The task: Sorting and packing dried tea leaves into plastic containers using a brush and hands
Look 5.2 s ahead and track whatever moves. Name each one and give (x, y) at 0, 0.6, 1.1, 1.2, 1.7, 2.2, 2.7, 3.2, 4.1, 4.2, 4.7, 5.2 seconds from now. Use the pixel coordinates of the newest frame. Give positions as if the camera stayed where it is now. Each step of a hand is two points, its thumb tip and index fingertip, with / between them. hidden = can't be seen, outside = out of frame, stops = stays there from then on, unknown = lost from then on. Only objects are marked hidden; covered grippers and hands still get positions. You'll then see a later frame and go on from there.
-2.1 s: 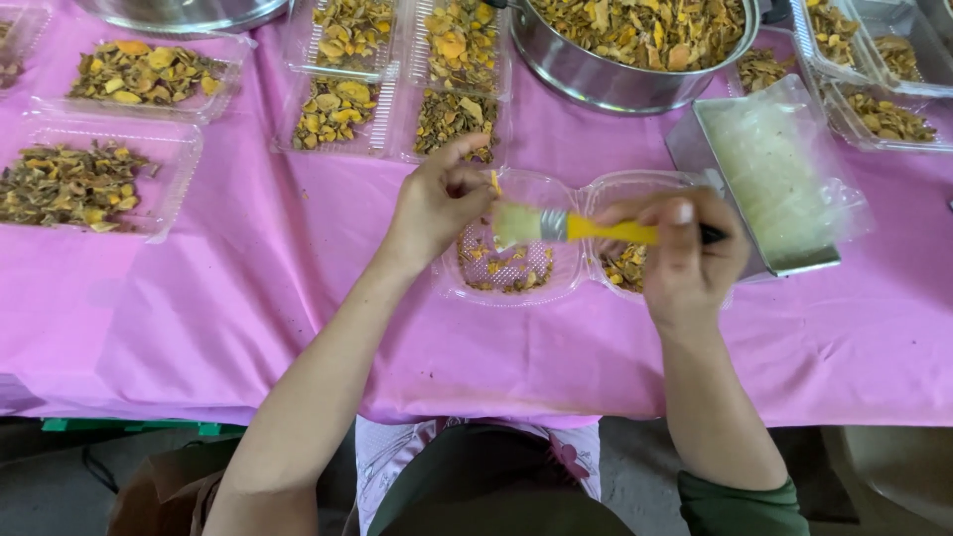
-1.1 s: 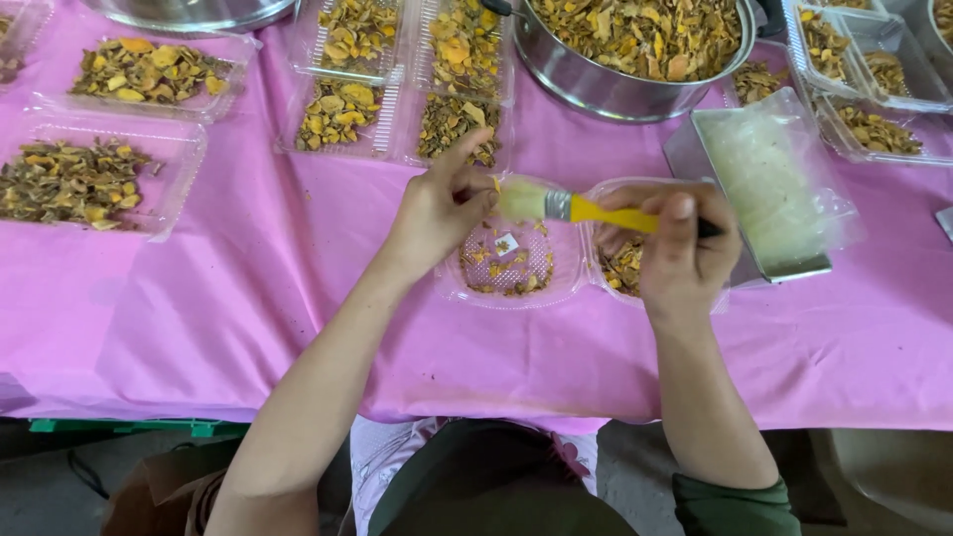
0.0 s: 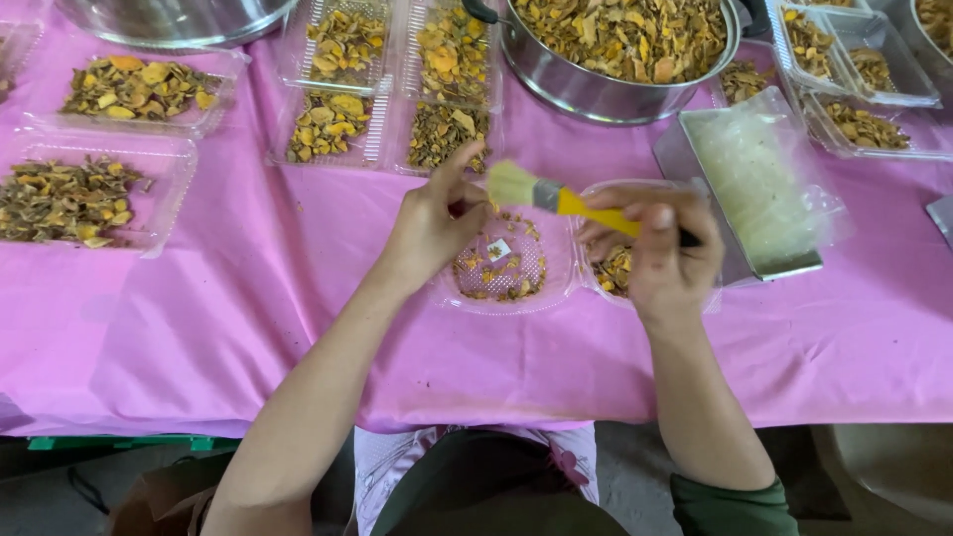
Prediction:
yellow-handled paintbrush: (590, 211) (592, 237) (572, 240) (583, 216) (811, 201) (770, 182) (703, 200) (713, 203) (671, 205) (631, 215) (659, 206) (618, 237)
small dried yellow leaf piece: (490, 199) (476, 186) (474, 183) (472, 177) hidden hidden hidden hidden hidden hidden hidden hidden
small dried yellow leaf piece: hidden hidden hidden hidden hidden hidden hidden hidden (543, 190) (528, 181) (509, 193) (520, 200)
left hand: (484, 211)/(482, 141) (477, 201)/(485, 171) (473, 198)/(482, 174) (466, 203)/(473, 158) (624, 217)/(619, 245) (523, 234)/(516, 229) (553, 270)/(533, 233) (527, 228)/(543, 219) (543, 199)/(546, 200) (532, 191)/(540, 175) (516, 207)/(516, 140) (526, 202)/(530, 142)
right hand: (673, 205)/(628, 214) (653, 207)/(623, 226) (611, 220)/(593, 229) (659, 214)/(636, 210) (949, 209)/(906, 204) (878, 168)/(836, 175) (771, 179)/(770, 183) (781, 178)/(778, 183) (740, 205)/(731, 205) (679, 207)/(658, 205) (736, 207)/(722, 207) (656, 210)/(643, 221)

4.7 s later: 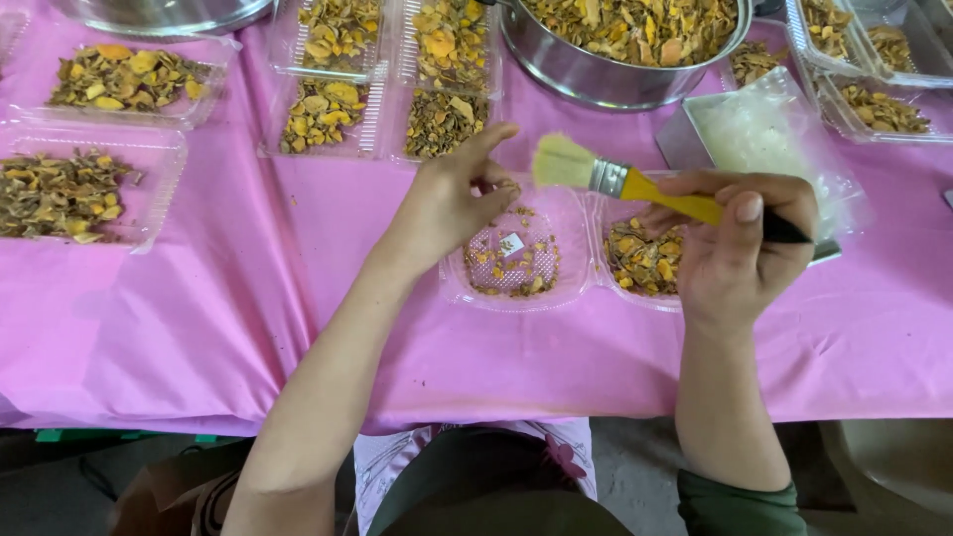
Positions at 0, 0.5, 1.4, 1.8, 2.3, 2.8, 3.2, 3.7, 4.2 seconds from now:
yellow-handled paintbrush: (663, 195) (619, 228) (614, 205) (665, 200) (617, 224) (594, 224) (803, 194) (758, 189) (758, 199)
small dried yellow leaf piece: (506, 183) (517, 190) (495, 154) (504, 161) (506, 158) (517, 168) hidden hidden hidden
left hand: (514, 197)/(512, 127) (524, 192)/(526, 128) (488, 163)/(494, 148) (499, 162)/(504, 147) (499, 159)/(507, 151) (515, 168)/(523, 156) (654, 229)/(642, 238) (503, 292)/(505, 245) (480, 258)/(497, 268)
right hand: (745, 196)/(730, 195) (660, 200)/(646, 210) (685, 222)/(674, 217) (778, 221)/(744, 214) (694, 212)/(661, 219) (633, 204)/(605, 216) (924, 209)/(893, 210) (864, 195)/(835, 196) (856, 196)/(838, 205)

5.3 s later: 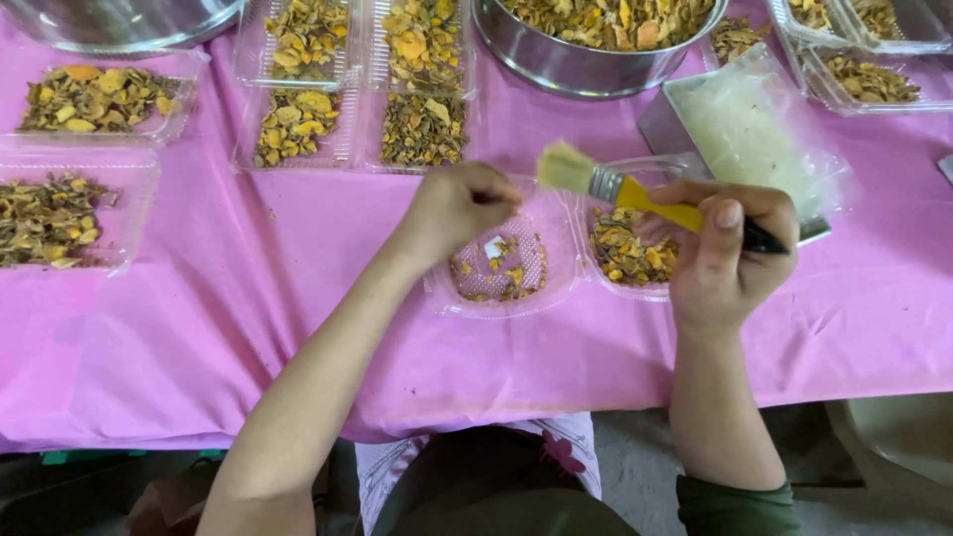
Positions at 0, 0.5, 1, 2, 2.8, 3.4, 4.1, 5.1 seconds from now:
yellow-handled paintbrush: (655, 204) (580, 234) (571, 225) (568, 254) (820, 253) (776, 241) (767, 245) (619, 269)
small dried yellow leaf piece: (517, 205) (487, 184) (473, 182) (482, 185) hidden hidden hidden hidden
left hand: (515, 208)/(520, 205) (489, 187)/(492, 171) (481, 181)/(483, 168) (476, 188)/(481, 173) (615, 214)/(657, 223) (510, 283)/(489, 260) (498, 288)/(479, 269) (491, 223)/(497, 201)
right hand: (727, 208)/(713, 208) (625, 229)/(615, 240) (633, 246)/(616, 237) (605, 239)/(584, 251) (923, 283)/(887, 259) (888, 261)/(846, 255) (869, 252)/(835, 245) (690, 312)/(671, 301)

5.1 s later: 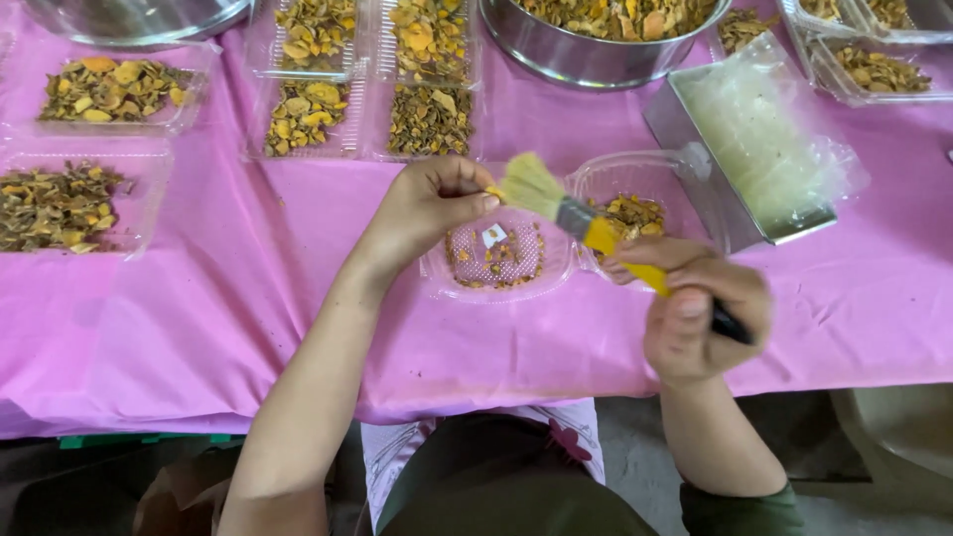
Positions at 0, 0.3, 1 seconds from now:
yellow-handled paintbrush: (622, 250) (597, 238) (579, 250)
small dried yellow leaf piece: (496, 192) (475, 186) (461, 190)
left hand: (497, 210)/(504, 188) (486, 194)/(488, 173) (466, 194)/(487, 180)
right hand: (692, 291)/(674, 282) (669, 283)/(658, 270) (657, 283)/(634, 278)

